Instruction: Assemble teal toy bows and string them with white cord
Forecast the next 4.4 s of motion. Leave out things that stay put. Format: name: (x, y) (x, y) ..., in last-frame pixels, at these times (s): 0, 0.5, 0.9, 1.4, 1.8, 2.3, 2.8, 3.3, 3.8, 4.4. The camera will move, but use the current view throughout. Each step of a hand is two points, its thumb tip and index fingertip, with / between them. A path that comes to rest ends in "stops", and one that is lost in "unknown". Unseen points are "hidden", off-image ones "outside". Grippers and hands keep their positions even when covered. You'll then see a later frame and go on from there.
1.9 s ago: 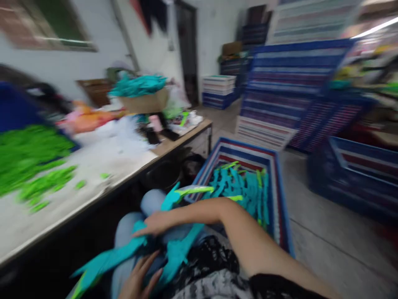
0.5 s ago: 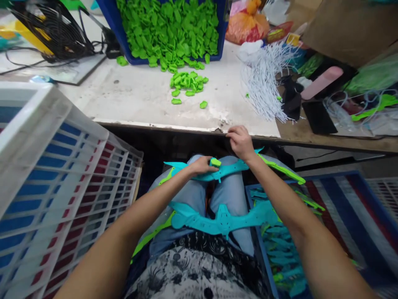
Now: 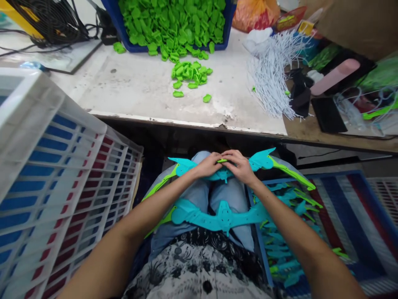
small green plastic cap: (222, 160) (221, 164) (226, 172) (222, 169) (222, 168) (221, 169) hidden hidden hidden hidden
small green plastic cap: (207, 98) (207, 98) (207, 98) (207, 98) (207, 98) (207, 98) (222, 110) (223, 129) (221, 175) hidden
left hand: (222, 164)/(227, 163) (223, 164)/(225, 165) (214, 154)/(216, 157) (226, 161)/(221, 164) (224, 163)/(221, 161) (224, 166)/(220, 158) (222, 175)/(216, 173) (224, 160)/(214, 167) (225, 172)/(218, 170) (221, 177)/(227, 170)
right hand: (225, 162)/(220, 159) (222, 168)/(215, 159) (226, 175)/(222, 168) (223, 171)/(221, 166) (221, 171)/(220, 154) (218, 124)/(215, 125) (225, 102)/(224, 106) (223, 131)/(221, 126) (222, 176)/(222, 171) (224, 126)/(219, 126)

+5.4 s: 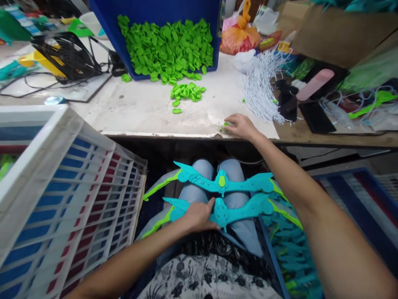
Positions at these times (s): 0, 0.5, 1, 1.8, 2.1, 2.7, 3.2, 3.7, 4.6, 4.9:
teal toy bow with green tips: (220, 213) (222, 216) (222, 218) (220, 215) (219, 220) (219, 218) (221, 219) (220, 219) (209, 208) (210, 208)
small green plastic cap: (226, 125) (224, 215) (223, 217) hidden hidden hidden hidden hidden (209, 208) (209, 207)
small green plastic cap: (177, 110) (177, 110) (177, 110) (176, 112) (209, 120) (212, 143) (222, 217) (220, 227) hidden hidden
white cord: hidden hidden hidden hidden hidden hidden hidden hidden (274, 113) (306, 172)
white cord: hidden hidden hidden hidden hidden hidden hidden hidden (270, 114) (274, 168)
left hand: (220, 229)/(215, 197) (222, 204)/(221, 207) (227, 210)/(223, 207) (229, 229)/(224, 211) (224, 226)/(215, 220) (224, 210)/(216, 214) (226, 206)/(217, 212) (225, 224)/(219, 216) (206, 217)/(219, 211) (207, 220)/(219, 210)
right hand: (223, 125)/(223, 120) (226, 223)/(223, 215) (221, 220)/(223, 199) (174, 112)/(174, 110) (208, 117)/(211, 120) (212, 152)/(211, 146) (223, 226)/(220, 222) (222, 228)/(221, 209) (263, 117)/(270, 116) (309, 201)/(307, 203)

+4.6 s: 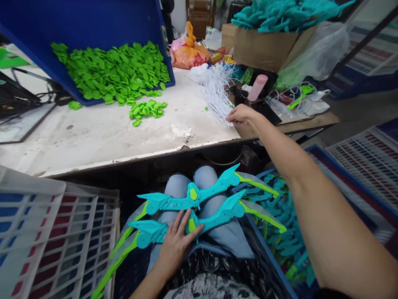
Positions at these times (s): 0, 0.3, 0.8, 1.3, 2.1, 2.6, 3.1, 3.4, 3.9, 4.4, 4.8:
teal toy bow with green tips: (192, 226) (191, 225) (195, 228) (191, 227) (191, 226) (192, 231) (196, 237) stops
small green plastic cap: (192, 225) (191, 224) (194, 227) (195, 227) (201, 227) hidden hidden hidden hidden (203, 235) (190, 239)
white cord: (228, 119) (247, 163) (253, 179) (264, 207) (196, 252) (212, 245) stops
white cord: (228, 119) (240, 167) (253, 169) (266, 191) (270, 207) (291, 195) (272, 190) (271, 191) (269, 205) (204, 203) (236, 206)
left hand: (191, 237)/(203, 226) (192, 240)/(201, 225) (268, 243)/(268, 247) (286, 239)/(283, 238) unknown
right hand: (223, 122)/(228, 120) (274, 191)/(275, 192) (297, 239)/(293, 240) (289, 237)/(285, 236) (293, 235)/(292, 238) (312, 214)/(310, 217) (285, 207)/(285, 208) (283, 208)/(282, 209) (277, 208)/(280, 201) (273, 196)/(276, 184) (175, 210)/(165, 200)

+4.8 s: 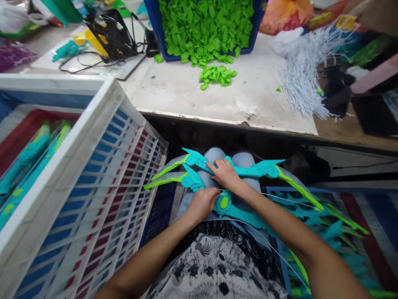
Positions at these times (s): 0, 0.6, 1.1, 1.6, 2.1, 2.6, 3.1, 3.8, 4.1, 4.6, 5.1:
teal toy bow with green tips: (229, 168) (232, 160) (230, 161) (227, 162) (217, 165) (221, 169) (225, 170) (224, 173) (227, 173) (231, 174) (229, 179)
teal toy bow with green tips: (224, 204) (219, 205) (219, 205) (219, 205) (219, 205) (219, 205) (219, 205) (219, 205) (219, 205) (219, 205) (220, 212)
white cord: (239, 221) (239, 221) (239, 221) (239, 221) (239, 221) (239, 221) (239, 221) (239, 221) (239, 221) (239, 221) (233, 214)
white cord: (283, 199) (225, 176) (222, 170) (219, 167) (212, 167) (173, 123) (220, 167) (242, 173) (244, 171) (224, 183) (212, 196)
left hand: (220, 195)/(223, 197) (167, 144)/(168, 147) (165, 135)/(168, 138) (167, 134)/(167, 135) (168, 140)/(167, 140) (168, 141)/(176, 142) (158, 130)/(158, 132) (159, 131)/(159, 133) (166, 135)/(166, 133) (172, 145)/(176, 144) (186, 226)/(184, 221)
right hand: (212, 175)/(208, 163) (226, 162)/(220, 155) (225, 162)/(220, 155) (213, 152)/(208, 147) (169, 138)/(172, 140) (187, 85)/(188, 88) (166, 133)/(167, 137) (161, 133)/(156, 130) (167, 132)/(165, 134) (175, 142)/(174, 145) (173, 185)/(168, 184)

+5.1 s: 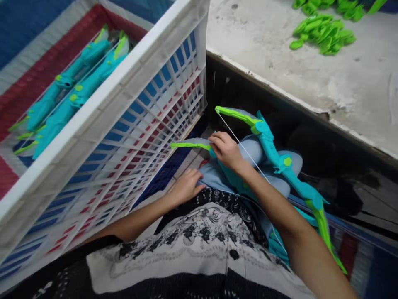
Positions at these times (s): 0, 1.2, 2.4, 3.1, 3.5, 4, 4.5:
teal toy bow with green tips: (244, 188) (251, 194) (257, 200) (252, 205) (255, 199) (246, 173) (247, 195)
white cord: (239, 196) (239, 213) (221, 194) (223, 195) (234, 187) (238, 217) (236, 211)
left hand: (204, 183)/(203, 179) (224, 169)/(222, 173) (200, 119)/(199, 121) (203, 119)/(200, 118) (207, 121)/(212, 124) (197, 98)/(197, 101) (204, 104)/(202, 110)
right hand: (212, 144)/(206, 140) (210, 152)/(208, 140) (214, 153)/(212, 143) (202, 119)/(203, 123) (277, 33)/(272, 46) (200, 114)/(199, 117) (205, 107)/(196, 100)

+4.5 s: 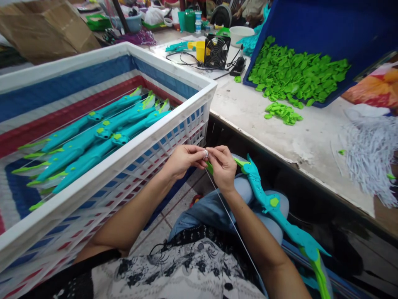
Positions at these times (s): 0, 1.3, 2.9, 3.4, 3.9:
teal toy bow with green tips: (272, 203) (272, 203) (276, 176) (64, 84) (82, 115)
teal toy bow with green tips: (243, 228) (245, 240) (271, 190) (73, 94) (86, 123)
small green plastic cap: hidden hidden (273, 187) (67, 87) (83, 119)
white cord: (235, 228) (221, 225) hidden hidden hidden
left hand: (211, 153)/(208, 155) (208, 166)/(211, 168) (255, 164)/(265, 160) (65, 104)/(58, 95) (82, 130)/(82, 127)
right hand: (210, 153)/(205, 148) (214, 163)/(212, 166) unknown

